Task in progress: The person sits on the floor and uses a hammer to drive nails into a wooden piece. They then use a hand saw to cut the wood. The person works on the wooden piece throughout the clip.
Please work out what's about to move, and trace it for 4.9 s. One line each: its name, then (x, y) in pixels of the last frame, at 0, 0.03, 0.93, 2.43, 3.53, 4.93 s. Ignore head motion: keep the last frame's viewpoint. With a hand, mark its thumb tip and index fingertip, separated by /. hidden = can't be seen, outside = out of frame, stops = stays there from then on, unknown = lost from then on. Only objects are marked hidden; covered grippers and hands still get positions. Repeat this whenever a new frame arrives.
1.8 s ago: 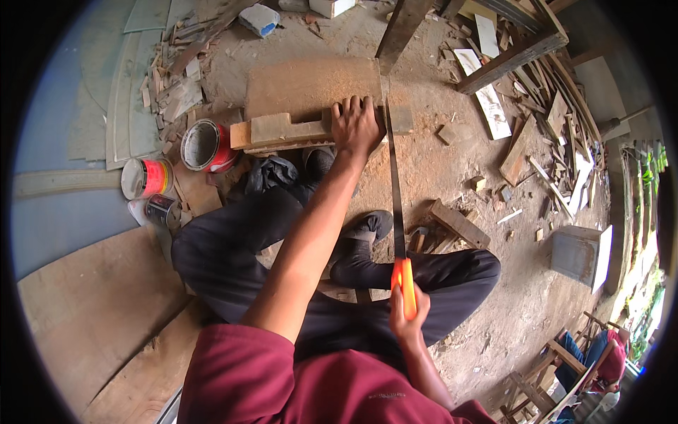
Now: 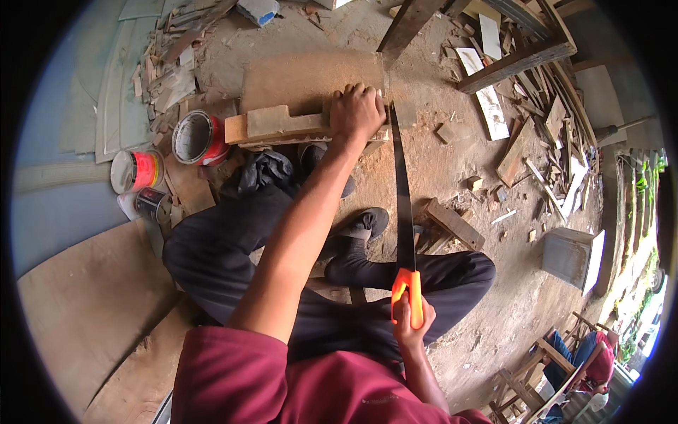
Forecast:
hand saw with orange handle: (405, 223) (404, 223) (403, 213) (403, 145) (400, 151) (418, 319)
notched wooden piece: (316, 124) (318, 124) (321, 112) (325, 108) (326, 106) (320, 161)
left hand: (378, 96)/(372, 98) (378, 95)/(372, 97) (376, 85)/(370, 89) (372, 93)/(371, 91) (369, 89)/(365, 88) (326, 107)/(310, 102)
right hand: (399, 293)/(395, 294) (399, 293)/(396, 294) (399, 282)/(398, 287) (406, 188)/(400, 204) (395, 193)/(391, 203) (400, 347)/(389, 345)

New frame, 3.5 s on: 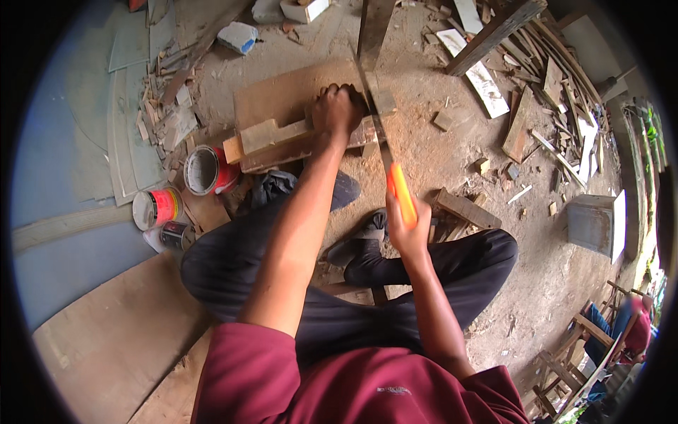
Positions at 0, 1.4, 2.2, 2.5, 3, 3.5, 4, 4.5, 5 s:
hand saw with orange handle: (387, 154) (418, 317) (424, 227) (422, 194) (411, 203) (400, 236) (387, 244) (392, 224) (395, 211)
notched wooden piece: (306, 127) (302, 183) (299, 134) (304, 136) (304, 136) (304, 136) (304, 136) (312, 177) (319, 164)
low wooden bench: (295, 101) (295, 101) (295, 101) (312, 105) (311, 115) (317, 154) (310, 157) stops
left hand: (351, 99)/(348, 98) (308, 128)/(295, 125) (366, 89)/(336, 69) (320, 67)/(298, 65) (321, 65)/(296, 79) (331, 103)/(313, 107) (379, 115)/(370, 109) (356, 140)/(359, 137) (356, 129)/(359, 129)
right hand: (389, 196)/(388, 206) (407, 346)/(400, 345) (417, 280)/(411, 281) (410, 259)/(406, 258) (401, 271)/(399, 267) (390, 299)/(391, 293) (379, 298)/(378, 299) (388, 273)/(388, 279) (391, 264)/(390, 269)

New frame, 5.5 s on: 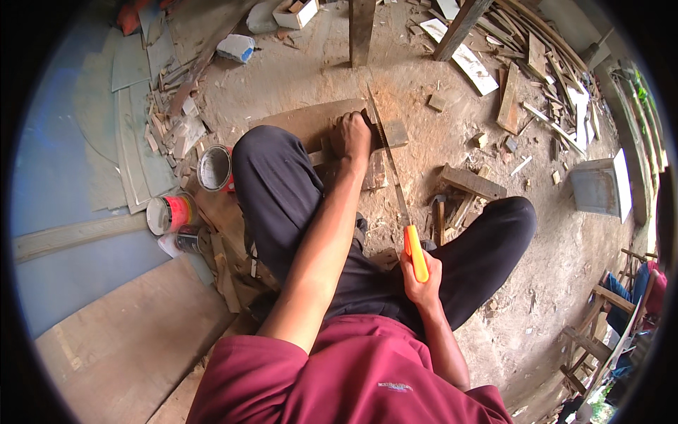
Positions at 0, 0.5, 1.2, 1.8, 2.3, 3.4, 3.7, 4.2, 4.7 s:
hand saw with orange handle: (402, 201) (403, 206) (394, 159) (404, 206) (404, 195) (397, 175) (386, 139) (389, 161) (395, 176)
right hand: (403, 254)/(406, 264) (411, 269)/(410, 268) (402, 213)/(403, 221) (414, 267)/(412, 263) (414, 250)/(412, 250) (408, 228)/(407, 232) (396, 187)/(397, 193) (392, 207)/(396, 215) (406, 234)/(410, 240)

